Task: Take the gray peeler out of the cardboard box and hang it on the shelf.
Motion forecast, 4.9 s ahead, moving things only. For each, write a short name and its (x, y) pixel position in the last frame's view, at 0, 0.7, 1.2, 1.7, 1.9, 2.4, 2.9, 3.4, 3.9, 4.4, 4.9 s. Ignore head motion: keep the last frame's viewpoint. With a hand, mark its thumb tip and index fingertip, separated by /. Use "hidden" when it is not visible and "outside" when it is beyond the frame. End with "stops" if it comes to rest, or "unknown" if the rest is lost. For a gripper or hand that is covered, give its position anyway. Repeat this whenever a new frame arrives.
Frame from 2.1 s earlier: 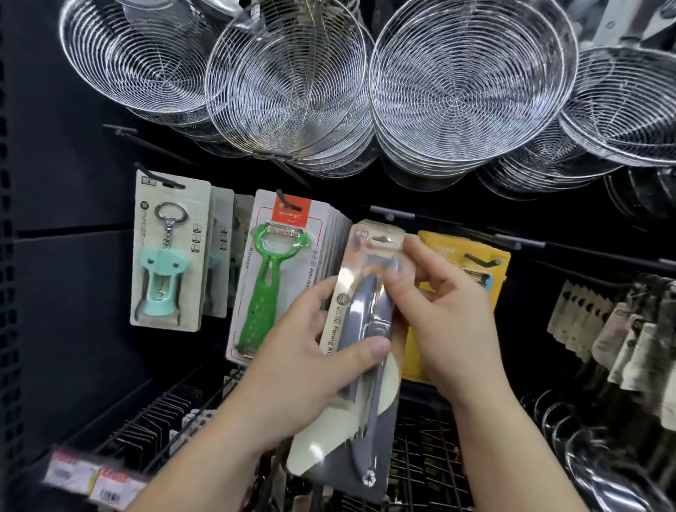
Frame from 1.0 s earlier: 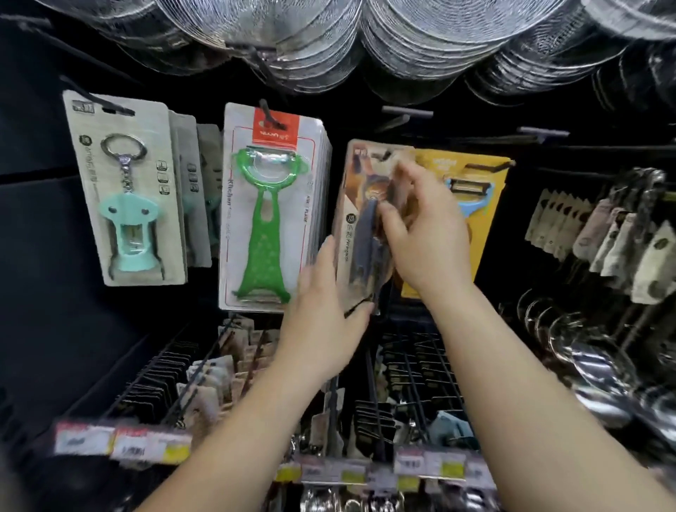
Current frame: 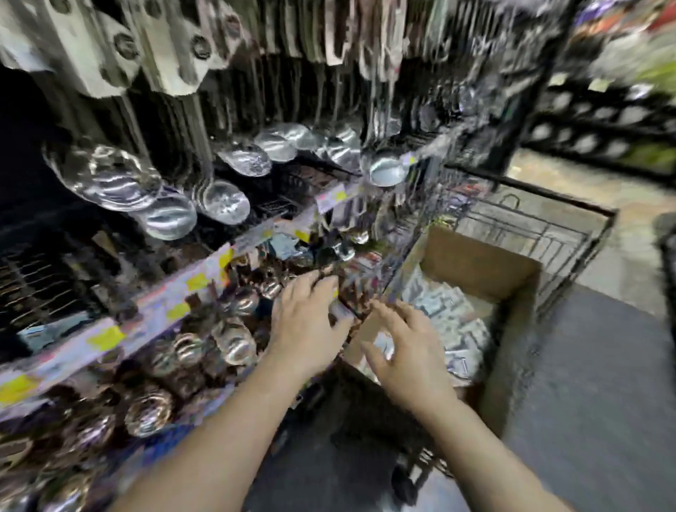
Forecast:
light blue fruit knife on white card: hidden (389, 340) (389, 340) (389, 340) (388, 343) (400, 346) (447, 367) (445, 369) (434, 343) (409, 315) (331, 318)
gray peeler on cream and black card: hidden (448, 370) (448, 370) (448, 370) (448, 370) (448, 370) (456, 365) (446, 369) (441, 361) (433, 319) (378, 296)
left hand: (350, 306)/(334, 269) (417, 312)/(409, 287) (399, 353)/(392, 332) (390, 372)/(370, 350) (389, 372)/(368, 353) (400, 369)/(388, 367) (427, 355)/(429, 349) (438, 356)/(433, 362) (448, 329)/(432, 347) (420, 307)/(399, 302) (343, 285)/(315, 301)
right hand: (362, 346)/(373, 306) (433, 336)/(441, 312) (421, 364)/(431, 348) (396, 365)/(402, 355) (393, 364)/(399, 365) (399, 358)/(404, 364) (444, 364)/(448, 374) (448, 370)/(446, 370) (437, 334)/(435, 338) (434, 292)/(434, 287) (377, 274)/(385, 244)

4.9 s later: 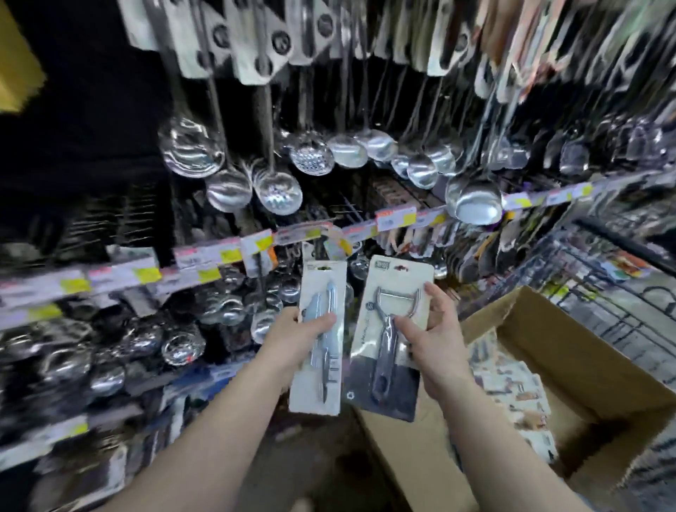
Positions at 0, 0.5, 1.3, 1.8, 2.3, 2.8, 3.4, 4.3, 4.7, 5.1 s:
light blue fruit knife on white card: (320, 338) (33, 322) outside outside outside outside outside stops
gray peeler on cream and black card: (389, 338) (131, 300) outside outside outside outside outside outside (24, 1) (52, 1)
left hand: (347, 310)/(326, 315) (35, 284)/(50, 281) outside outside outside outside outside (9, 35)/outside (63, 95)/(34, 58) (78, 81)/(36, 53)
right hand: (394, 314)/(417, 285) (116, 269)/(130, 219) outside outside outside outside outside outside outside (70, 59)/outside

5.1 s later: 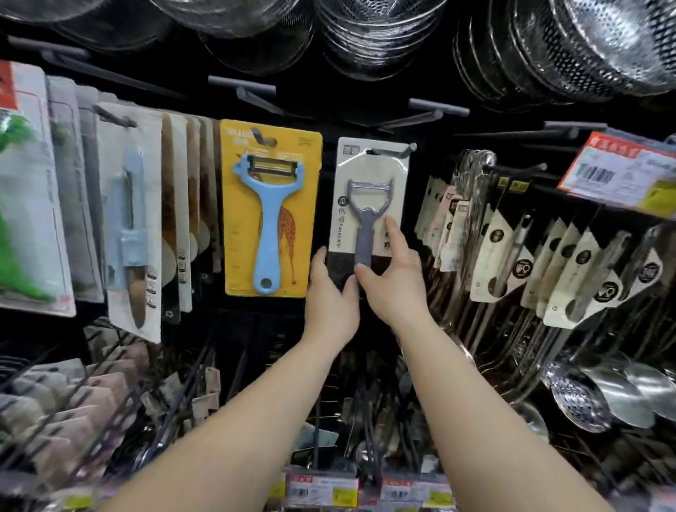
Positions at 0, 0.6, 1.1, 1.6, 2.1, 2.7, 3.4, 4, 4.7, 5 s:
left hand: (353, 273)/(326, 243) (347, 301)/(316, 275) (399, 461)/(384, 397) outside outside outside outside outside outside outside
right hand: (361, 261)/(391, 212) (353, 288)/(374, 251) (417, 464)/(436, 412) outside unknown

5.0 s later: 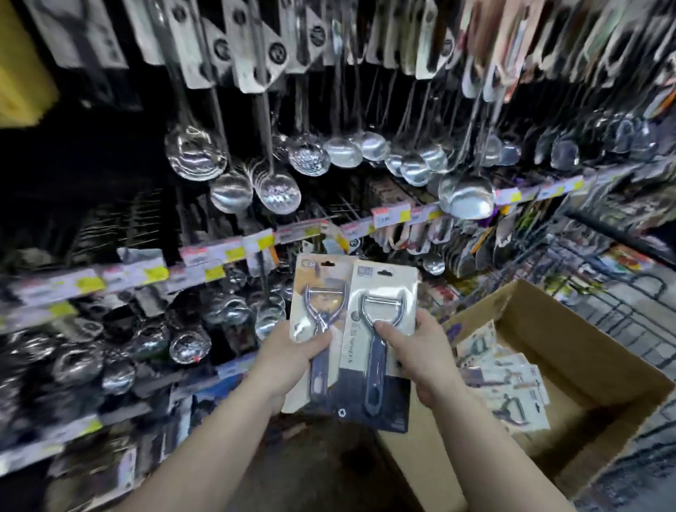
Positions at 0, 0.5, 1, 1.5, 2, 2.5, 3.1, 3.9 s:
gray peeler on cream and black card: (378, 345) (176, 256) (7, 152) (5, 56) (1, 18) (21, 26) (59, 27) outside
gray peeler on orange and cream card: (319, 333) (99, 262) outside outside outside outside outside outside
left hand: (331, 331)/(323, 329) (118, 272)/(114, 262) outside outside outside outside outside outside
right hand: (374, 325)/(383, 315) (166, 234)/(204, 195) (15, 129)/(19, 66) (13, 40)/outside (13, 7)/outside (25, 6)/outside (64, 21)/outside outside

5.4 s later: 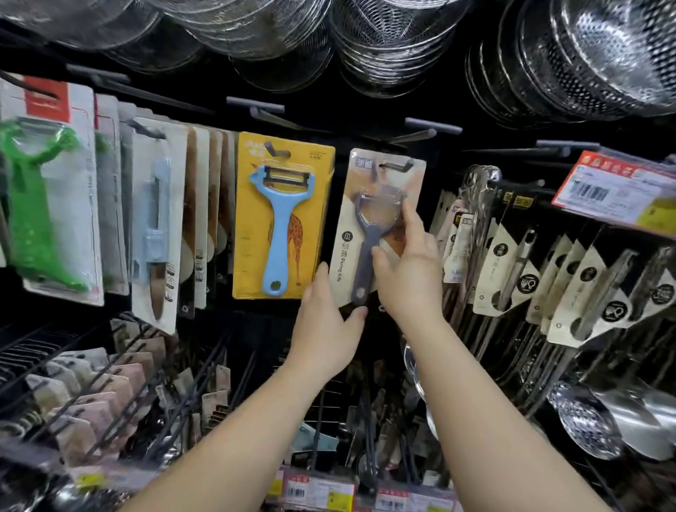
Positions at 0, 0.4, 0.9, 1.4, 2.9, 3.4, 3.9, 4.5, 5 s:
left hand: (365, 306)/(325, 260) (354, 321)/(324, 271) (365, 459)/(358, 389) outside outside outside outside outside outside
right hand: (380, 245)/(409, 195) (373, 261)/(403, 215) (384, 363)/(407, 315) outside outside outside outside outside unknown

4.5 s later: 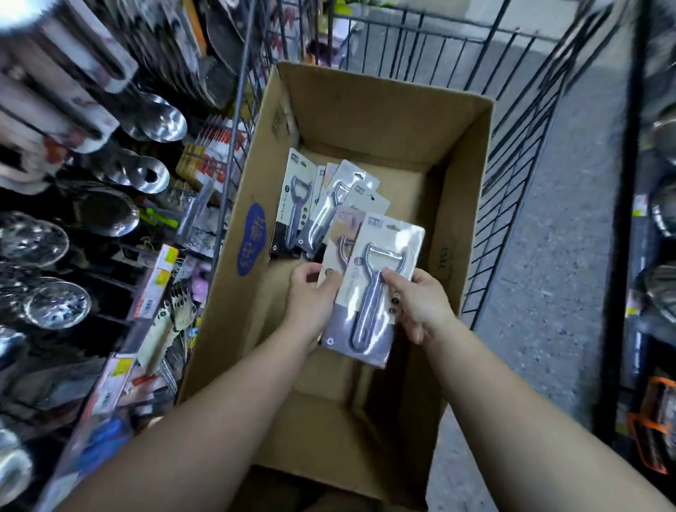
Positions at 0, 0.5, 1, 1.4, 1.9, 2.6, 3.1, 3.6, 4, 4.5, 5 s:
gray peeler on cream and black card: (373, 290) (427, 334) (280, 383) outside hidden hidden hidden hidden hidden hidden hidden
gray peeler on orange and cream card: (338, 264) (341, 319) (177, 410) outside hidden hidden hidden hidden hidden hidden hidden
left hand: (338, 273)/(326, 269) (344, 332)/(340, 326) (184, 431)/(170, 418) outside unknown
right hand: (380, 272)/(380, 271) (430, 302)/(430, 283) (260, 342)/(266, 301) outside unknown

